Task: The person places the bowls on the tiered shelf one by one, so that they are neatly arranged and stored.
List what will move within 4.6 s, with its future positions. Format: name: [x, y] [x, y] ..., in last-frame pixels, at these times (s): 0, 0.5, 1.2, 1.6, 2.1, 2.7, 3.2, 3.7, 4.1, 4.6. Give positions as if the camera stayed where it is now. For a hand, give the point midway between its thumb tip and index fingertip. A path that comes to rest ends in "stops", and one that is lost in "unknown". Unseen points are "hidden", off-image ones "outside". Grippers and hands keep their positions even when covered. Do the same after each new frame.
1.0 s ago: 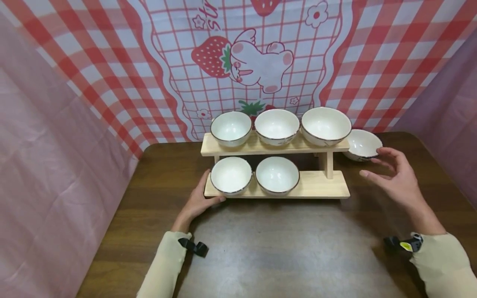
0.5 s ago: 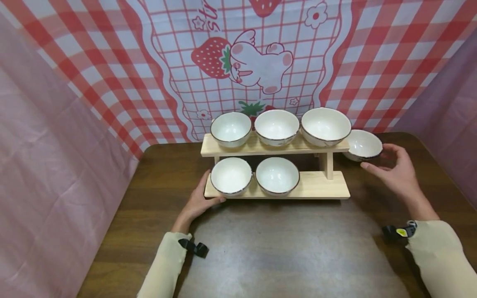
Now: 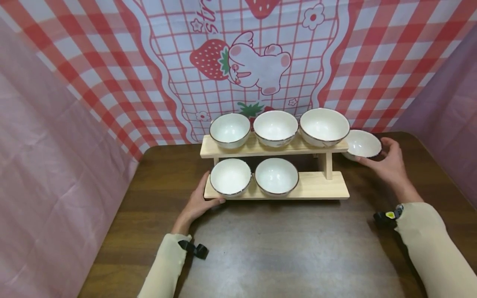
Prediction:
white ceramic bowl with dark rim: [361, 146] [362, 145] [362, 145] [361, 145] [363, 147] [371, 148] [380, 153] [383, 161] [376, 170] [362, 177]
right hand: [373, 147] [370, 146] [366, 148] [366, 148] [367, 149] [377, 151] [388, 156] [393, 165] [385, 175] [371, 185]

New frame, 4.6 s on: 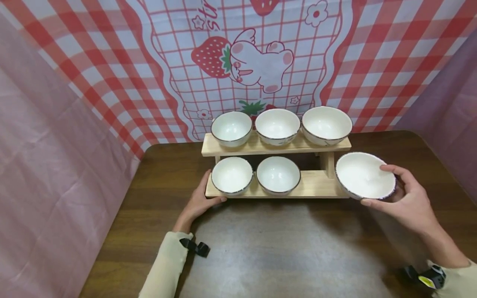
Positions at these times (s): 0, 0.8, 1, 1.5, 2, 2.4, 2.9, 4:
white ceramic bowl with dark rim: [365, 176] [337, 180] [333, 179] [330, 179] stops
right hand: [373, 184] [345, 185] [341, 185] [338, 184] [336, 183] [337, 183] [341, 180] [373, 165]

